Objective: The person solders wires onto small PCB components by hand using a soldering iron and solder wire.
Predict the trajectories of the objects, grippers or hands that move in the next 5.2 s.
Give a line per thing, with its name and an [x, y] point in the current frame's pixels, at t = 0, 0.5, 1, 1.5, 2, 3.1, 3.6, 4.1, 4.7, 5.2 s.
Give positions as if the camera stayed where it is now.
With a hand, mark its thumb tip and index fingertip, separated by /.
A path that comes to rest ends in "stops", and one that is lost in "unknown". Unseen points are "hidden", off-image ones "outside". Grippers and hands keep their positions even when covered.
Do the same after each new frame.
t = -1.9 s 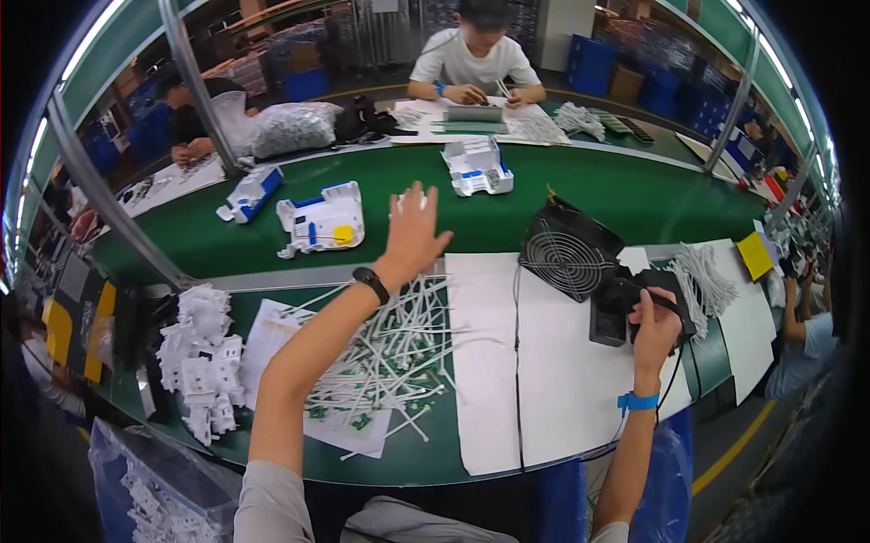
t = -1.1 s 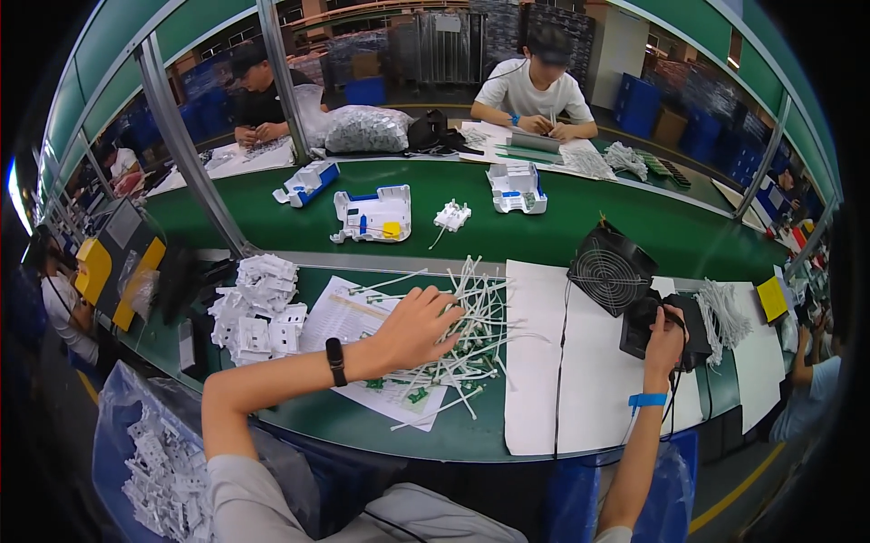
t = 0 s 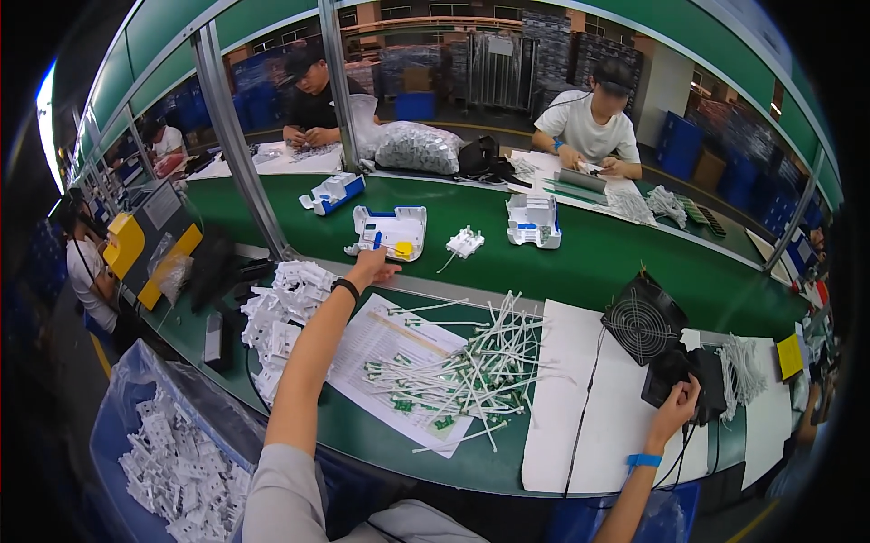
white plastic bracket: hidden hidden hidden hidden hidden hidden [323, 338] [327, 341] [317, 322] [299, 326]
white and blue plastic shell with yellow part: [390, 232] [390, 232] [390, 232] [362, 223] [253, 246] stops
left hand: [384, 247]/[382, 255] [368, 248]/[375, 249] [358, 240]/[365, 247] [355, 228]/[329, 225] [372, 348]/[369, 310] [325, 347]/[323, 336] [324, 342]/[322, 337] [323, 327]/[321, 327] [299, 297]/[314, 294] [298, 297]/[312, 306]
right hand: [681, 383]/[689, 374] [679, 382]/[686, 372] [680, 382]/[687, 373] [677, 383]/[684, 374] [680, 380]/[679, 375] [444, 397]/[444, 375] [451, 398]/[450, 380] [469, 380]/[471, 364] [426, 330]/[422, 324] [419, 324]/[418, 318]

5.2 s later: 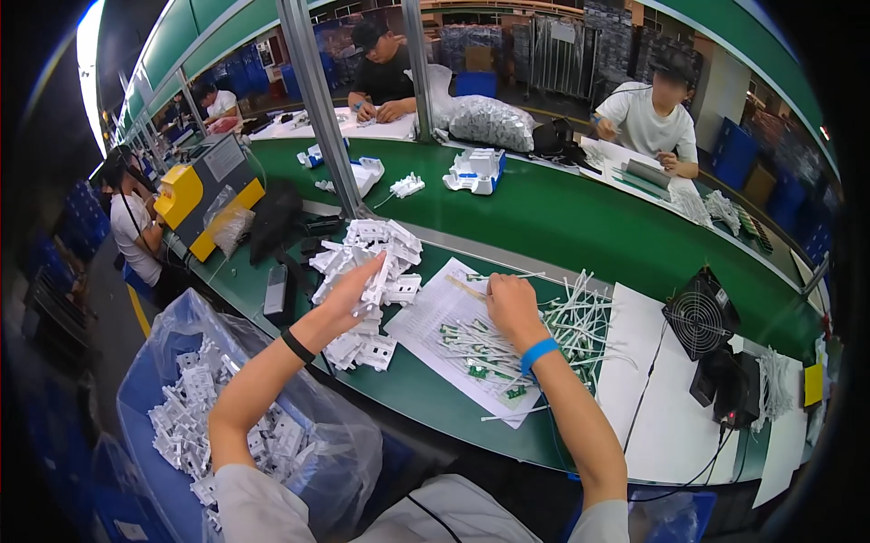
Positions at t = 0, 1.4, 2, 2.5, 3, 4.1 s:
white plastic bracket: [377, 284] [601, 302] [604, 350] [589, 362] [614, 384] [618, 401]
small green PCB with white cable: [487, 296] [737, 317] [638, 355] [620, 359] [641, 386] [640, 399]
left hand: [380, 253]/[392, 264] [613, 310]/[634, 300] [614, 347]/[629, 364] [592, 355]/[619, 365] [622, 380]/[629, 403] [639, 401]/[622, 392]
right hand: [494, 294]/[493, 288] [732, 324]/[734, 322] [644, 359]/[642, 353] [628, 363]/[625, 355] [646, 393]/[646, 385] [639, 403]/[642, 389]

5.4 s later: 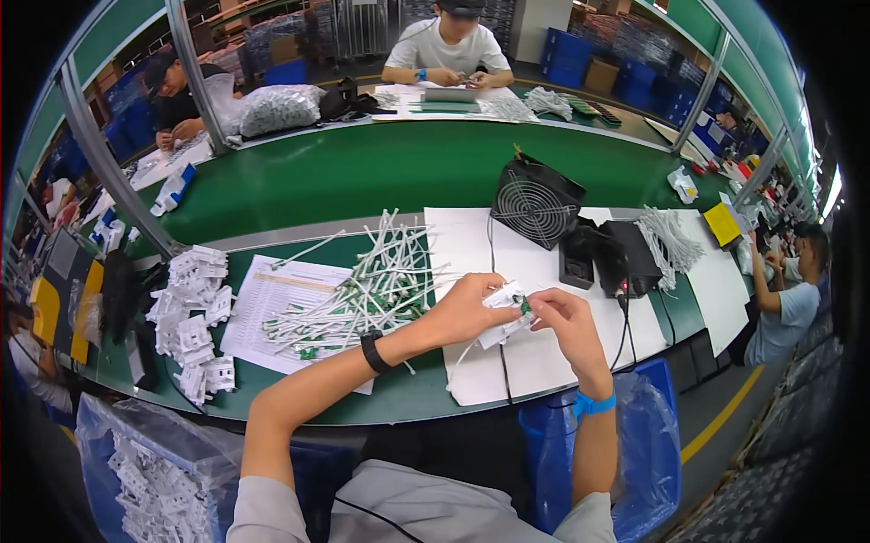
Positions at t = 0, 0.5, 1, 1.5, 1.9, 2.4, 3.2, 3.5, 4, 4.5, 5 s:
black soldering iron: [602, 250] [602, 250] [602, 250] [598, 239] [600, 243] [598, 237] [600, 239] [601, 237] [623, 247] [634, 276] [590, 280]
white plastic bracket: [504, 314] [547, 301] [528, 291] [525, 291] [529, 293] [531, 293] [574, 307] [569, 305] [575, 305] [524, 298] [511, 291]
small green PCB with white cable: [523, 307] [554, 292] [533, 279] [529, 280] [533, 281] [536, 281] [581, 301] [578, 297] [582, 297] [534, 291] [519, 286]
left hand: [517, 313]/[510, 298] [532, 309]/[543, 269] [526, 316]/[530, 287] [536, 324]/[530, 286] [532, 317]/[530, 286] [534, 319]/[533, 287] [573, 332]/[579, 305] [572, 331]/[578, 305] [573, 329]/[578, 302] [510, 318]/[526, 294] [495, 317]/[519, 291]
right hand: [532, 304]/[526, 300] [558, 296]/[555, 292] [571, 263]/[571, 264] [591, 237]/[593, 240] [589, 239]/[595, 241] [591, 233]/[596, 235] [591, 230]/[598, 237] [590, 228]/[597, 236] [614, 236]/[616, 241] [623, 273]/[625, 264] [593, 275]/[590, 279]

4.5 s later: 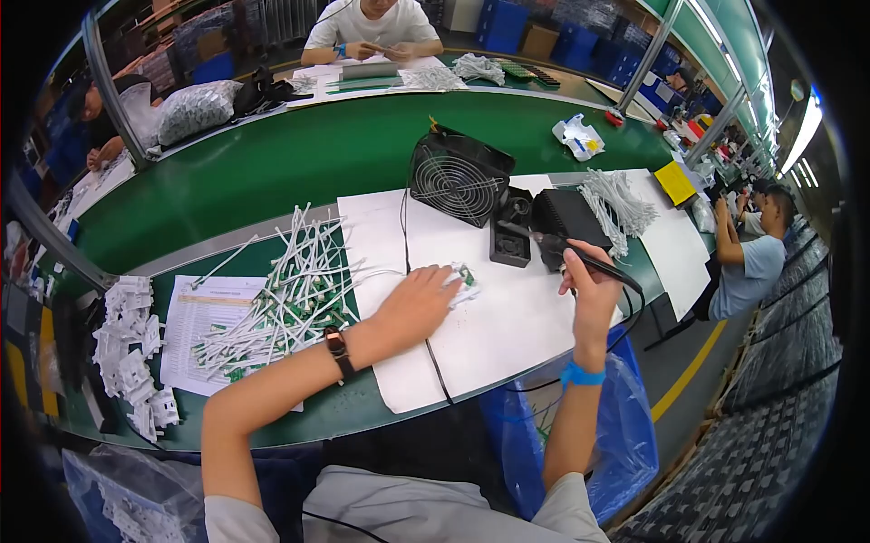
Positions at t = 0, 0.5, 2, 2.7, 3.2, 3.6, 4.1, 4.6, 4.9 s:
black soldering iron: [576, 255] [525, 263] [516, 274] [515, 284] [515, 285] [518, 284] [529, 279] [512, 256] [511, 252]
white plastic bracket: [455, 285] [438, 280] [436, 281] [437, 279] [437, 279] [437, 279] [438, 273] [436, 261] [439, 264]
small green PCB with white cable: [465, 276] [447, 273] [447, 275] [449, 276] [449, 277] [448, 277] [448, 270] [443, 252] [447, 255]
left hand: [442, 308]/[457, 280] [424, 310]/[447, 279] [412, 304]/[443, 283] [407, 296]/[439, 281] [407, 296]/[440, 281] [406, 297]/[439, 282] [407, 297]/[436, 275] [436, 291]/[440, 263] [427, 301]/[434, 269]
right hand: [564, 250]/[566, 239] [529, 254]/[527, 258] [507, 268]/[512, 272] [508, 274]/[514, 281] [506, 276]/[513, 282] [509, 276]/[515, 281] [526, 271]/[529, 276] [500, 256]/[508, 246] [500, 243]/[507, 247]

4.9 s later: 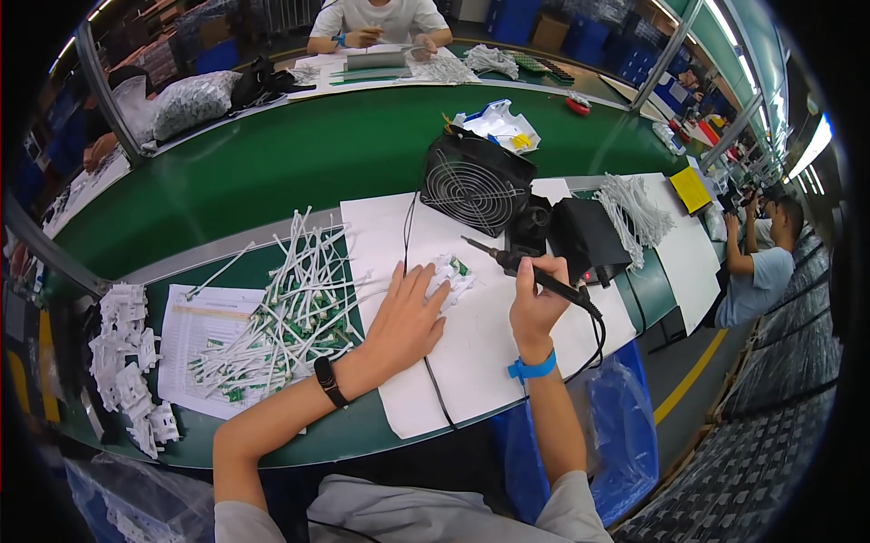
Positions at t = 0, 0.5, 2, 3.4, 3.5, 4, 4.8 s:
black soldering iron: [530, 271] [566, 268] [526, 265] [554, 276] [551, 276] [542, 276] [536, 282]
white plastic bracket: [450, 277] [457, 258] [471, 260] stops
small green PCB with white cable: [459, 267] [462, 245] [476, 246] stops
left hand: [436, 316]/[445, 283] [445, 296]/[457, 261] [459, 297]/[466, 268] [455, 299]/[457, 273] stops
right hand: [518, 259]/[525, 264] [579, 263]/[575, 273] [518, 256]/[525, 262] [556, 264]/[558, 274] [552, 265]/[554, 274] [533, 263]/[542, 274] [530, 267]/[537, 280]

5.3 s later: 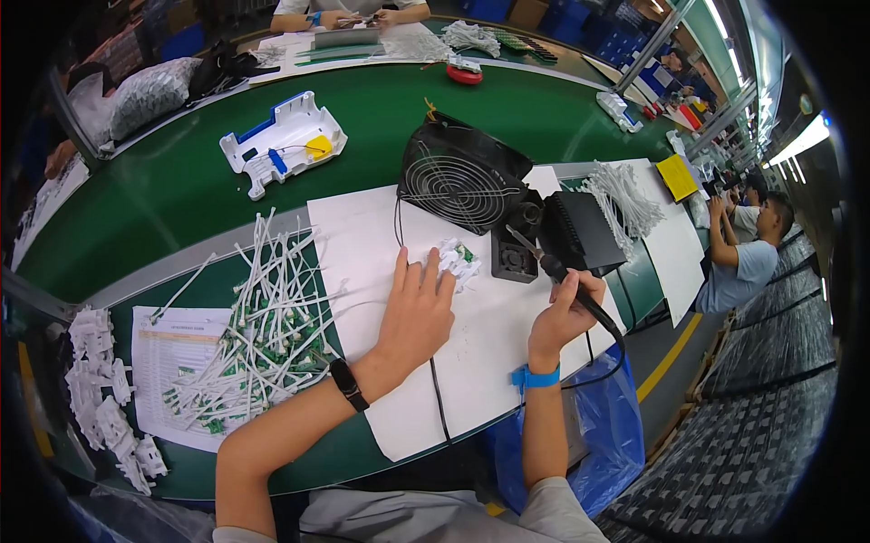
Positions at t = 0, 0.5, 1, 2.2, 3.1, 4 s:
black soldering iron: [561, 274] [577, 262] [574, 253] [560, 270] hidden [562, 223]
right hand: [572, 270]/[570, 275] [587, 261]/[584, 263] [586, 252]/[584, 254] [572, 271]/[570, 269] unknown

